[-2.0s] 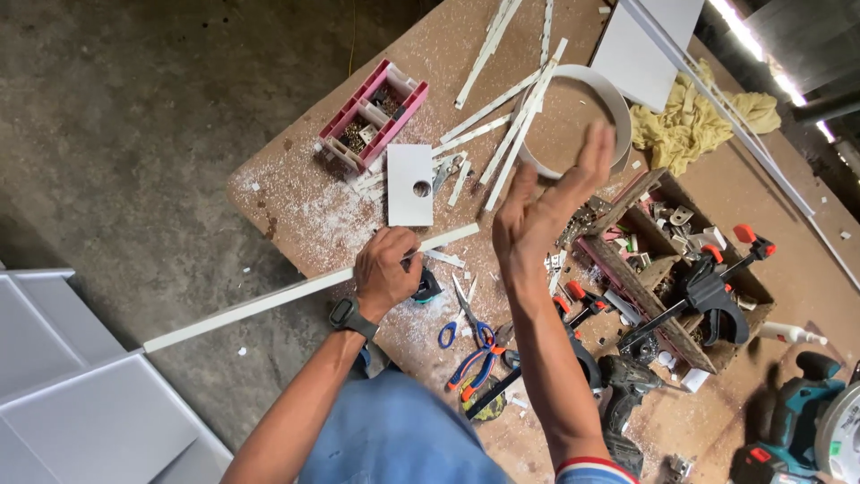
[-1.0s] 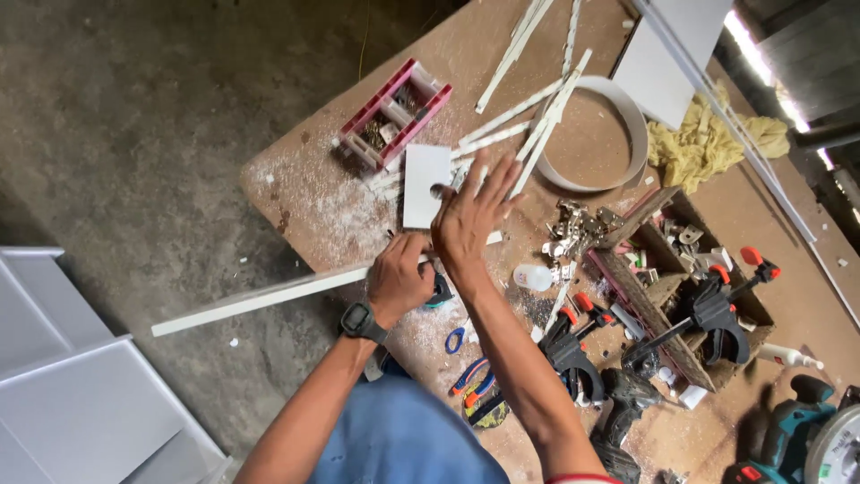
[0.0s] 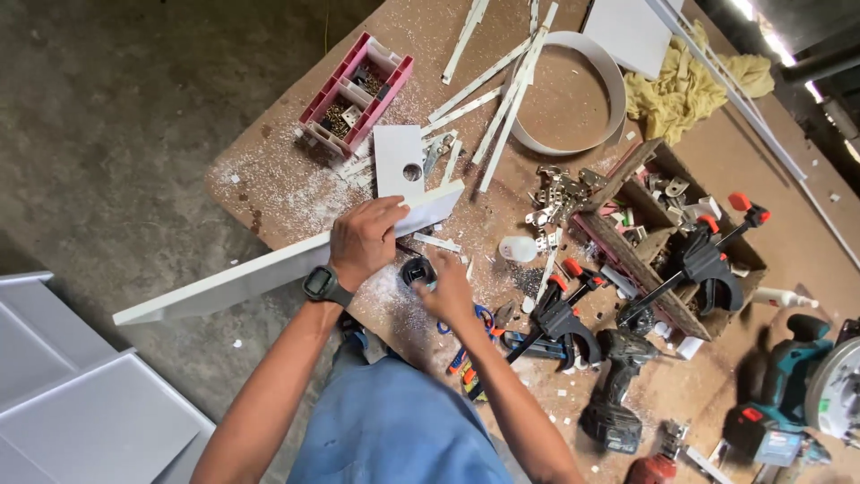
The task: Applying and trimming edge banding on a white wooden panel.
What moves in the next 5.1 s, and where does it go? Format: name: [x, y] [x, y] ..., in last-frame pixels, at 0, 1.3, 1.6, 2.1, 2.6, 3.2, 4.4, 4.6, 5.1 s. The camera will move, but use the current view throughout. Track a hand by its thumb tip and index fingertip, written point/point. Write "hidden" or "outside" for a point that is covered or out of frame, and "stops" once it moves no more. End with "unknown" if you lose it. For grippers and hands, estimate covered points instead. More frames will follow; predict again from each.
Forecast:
long white wooden panel: [289, 265] [294, 293] [296, 295] [298, 300] [300, 300] [302, 295] [300, 296] [305, 288] [299, 298]
black and teal tape measure: [418, 273] [496, 276] [442, 203] [450, 208] [449, 220] [444, 214] [449, 214] [492, 191] [478, 207]
left hand: [387, 221]/[405, 211] [386, 228]/[399, 223] [394, 239]/[406, 234] [398, 248]/[412, 239] [404, 253]/[416, 245] [406, 241]/[406, 226] [402, 238]/[421, 222] [401, 238]/[423, 222] [407, 242]/[428, 229]
right hand: [419, 277]/[434, 244] [492, 284]/[514, 249] [446, 225]/[437, 186] [450, 220]/[440, 190] [451, 229]/[447, 201] [444, 233]/[432, 202] [458, 223]/[454, 193] [488, 204]/[500, 171] [476, 214]/[483, 180]

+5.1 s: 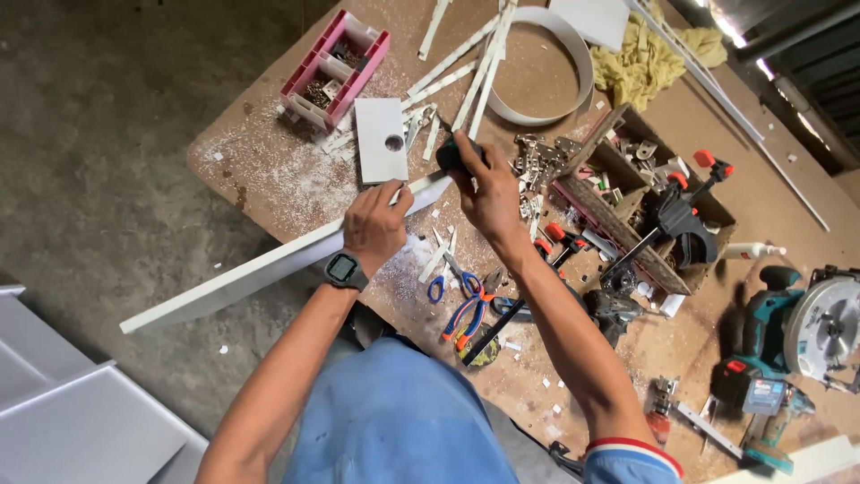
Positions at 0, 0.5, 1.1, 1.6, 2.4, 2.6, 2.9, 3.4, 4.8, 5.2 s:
long white wooden panel: [289, 261] [292, 259] [290, 263] [291, 268] [291, 266] [290, 259] [291, 263] [277, 260] [273, 254] [306, 233]
black and teal tape measure: [457, 155] [455, 154] [450, 163] [456, 169] [460, 172] [460, 158] [465, 156] [448, 154] [444, 262] [471, 297]
left hand: [392, 201]/[410, 186] [400, 197]/[412, 192] [405, 198]/[413, 195] [402, 202]/[417, 190] [407, 209]/[420, 192] [405, 206]/[418, 195] [408, 205]/[418, 194] [357, 214]/[364, 197] [347, 208]/[362, 170] [361, 169]/[364, 153]
right hand: [456, 167]/[459, 128] [451, 170]/[448, 132] [433, 181]/[432, 147] [454, 175]/[448, 143] [458, 180]/[459, 143] [452, 184]/[452, 148] [457, 176]/[461, 138] [441, 172]/[440, 133] [441, 263]/[453, 243] [467, 291]/[482, 280]

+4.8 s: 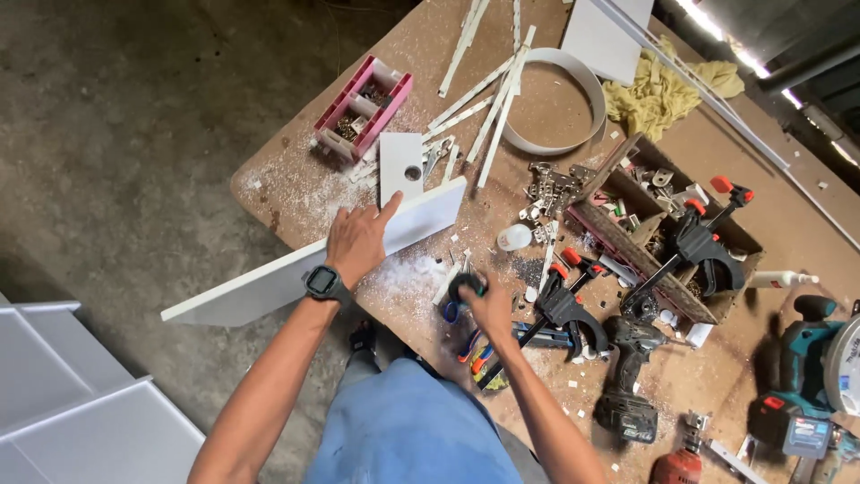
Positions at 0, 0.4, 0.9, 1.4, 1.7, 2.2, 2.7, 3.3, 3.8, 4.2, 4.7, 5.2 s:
long white wooden panel: [309, 266] [340, 250] [334, 318] [317, 336] [314, 337] [328, 277] [396, 216] [397, 249] [383, 234] [385, 240] [371, 248] [349, 267]
black and teal tape measure: [466, 288] [492, 325] [501, 320] stops
left hand: [379, 229]/[395, 196] [395, 195]/[398, 181] [384, 239]/[399, 222] [365, 259]/[382, 241] [359, 261]/[376, 243] [303, 221]/[308, 180] [312, 180]/[301, 122] [288, 135]/[287, 28] [293, 90]/[308, 45] [315, 60]/[338, 16] [334, 106]/[356, 54] [405, 151]/[448, 90]
right hand: [463, 289]/[477, 270] [488, 319]/[504, 309] [443, 217]/[439, 198] [431, 220]/[423, 212] [434, 224]/[431, 220] [479, 264]/[475, 218] [475, 218]/[467, 234] [471, 195]/[469, 222] [459, 200]/[460, 224] [451, 189]/[454, 211] [445, 201]/[443, 222] [422, 229]/[396, 216]

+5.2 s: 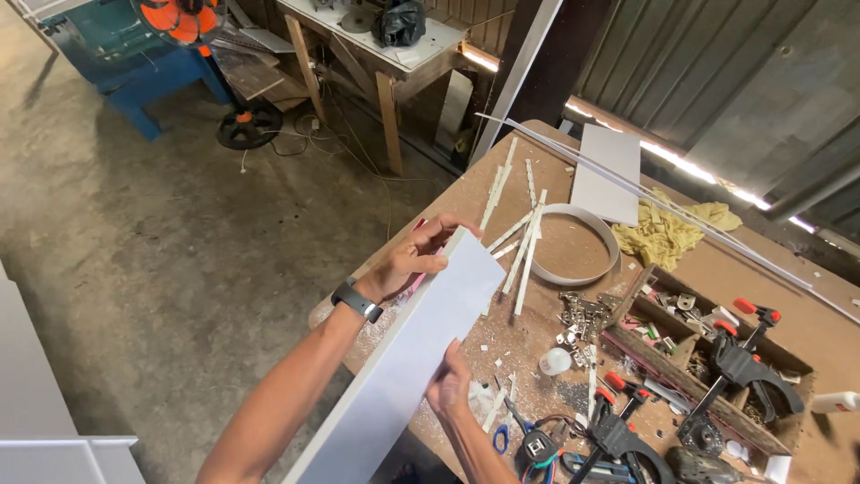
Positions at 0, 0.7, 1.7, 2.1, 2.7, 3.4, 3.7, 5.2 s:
long white wooden panel: [396, 370] [386, 382] [423, 388] [421, 406] [404, 435] [392, 457] [390, 471] [394, 474]
small translucent glue bottle: [555, 360] [555, 360] [555, 360] [555, 360] [555, 344] [457, 385] [455, 385] [444, 407]
left hand: [444, 266]/[472, 226] [566, 329]/[565, 331] [501, 269]/[502, 254] [441, 330]/[448, 285] [434, 366]/[440, 331] [435, 381]/[443, 351] [436, 391]/[444, 360] [421, 401]/[419, 378]
right hand: [457, 339]/[434, 329] [424, 342]/[408, 344] [481, 368]/[450, 355] [489, 418]/[464, 416] [543, 359]/[580, 344] [462, 415]/[476, 402] [462, 409]/[472, 401] [455, 425]/[466, 417]

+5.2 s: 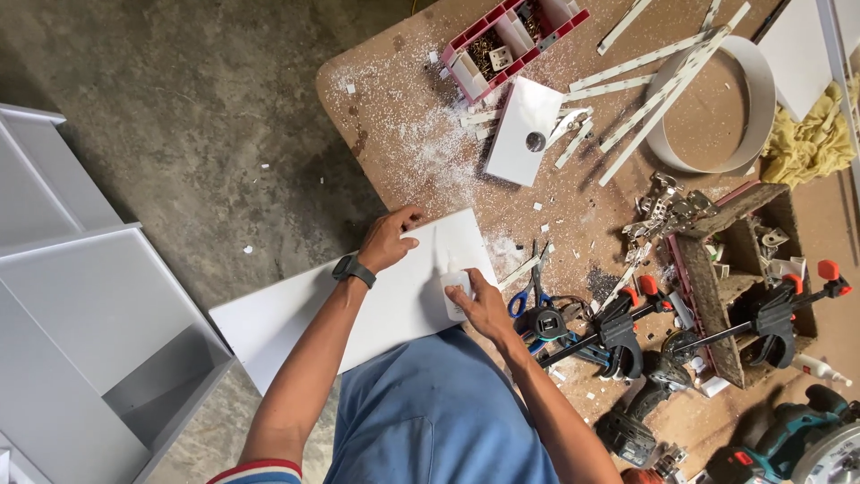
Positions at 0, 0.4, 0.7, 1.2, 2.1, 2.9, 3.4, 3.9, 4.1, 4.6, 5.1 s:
long white wooden panel: [365, 307] [370, 307] [371, 308] [370, 306] [360, 303] [356, 301] [355, 300] [355, 297] [349, 297] [392, 270] [409, 254]
small translucent glue bottle: [456, 290] [453, 289] [451, 288] [446, 291] [463, 281] [467, 278] [465, 277] [461, 277] [469, 282] [601, 231] [609, 240]
left hand: [415, 243]/[423, 217] [419, 243]/[424, 206] [419, 243]/[424, 207] [418, 241]/[425, 205] [413, 241]/[419, 203] [409, 242]/[416, 205] [410, 242]/[418, 206] [409, 241]/[417, 205] [410, 241]/[418, 211] [457, 235]/[470, 210] [489, 209]/[494, 181]
right hand: [448, 289]/[458, 275] [448, 284]/[454, 279] [448, 283]/[453, 280] [438, 287]/[448, 284] [457, 275]/[458, 269] [464, 271]/[464, 266] [463, 270]/[461, 267] [459, 271]/[458, 267] [466, 277]/[471, 263] [581, 225]/[611, 230] [563, 221]/[574, 200]

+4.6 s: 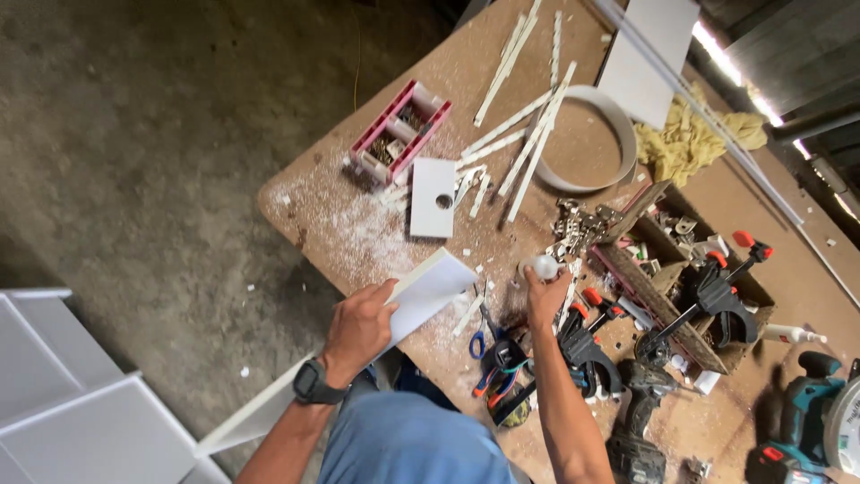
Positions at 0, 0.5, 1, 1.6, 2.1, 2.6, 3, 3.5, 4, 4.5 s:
long white wooden panel: [343, 350] [363, 334] [344, 335] [375, 317] [383, 322] [382, 323] [377, 326] [380, 322] [385, 323] [363, 327]
left hand: [392, 305]/[397, 281] [420, 277]/[418, 254] [434, 276]/[435, 257] [455, 269]/[452, 264] [455, 266]/[450, 262] [453, 266]/[447, 265] [452, 259]/[443, 260] [462, 253]/[435, 264] [477, 250]/[446, 263] [483, 252]/[447, 261]
right hand: [525, 268]/[553, 264] [488, 268]/[496, 248] [482, 226]/[480, 233] [487, 236]/[489, 245] [484, 235]/[487, 248] [483, 233]/[484, 244] [516, 230]/[492, 248] [501, 235]/[479, 219] [495, 226]/[464, 220] [501, 232]/[465, 230]

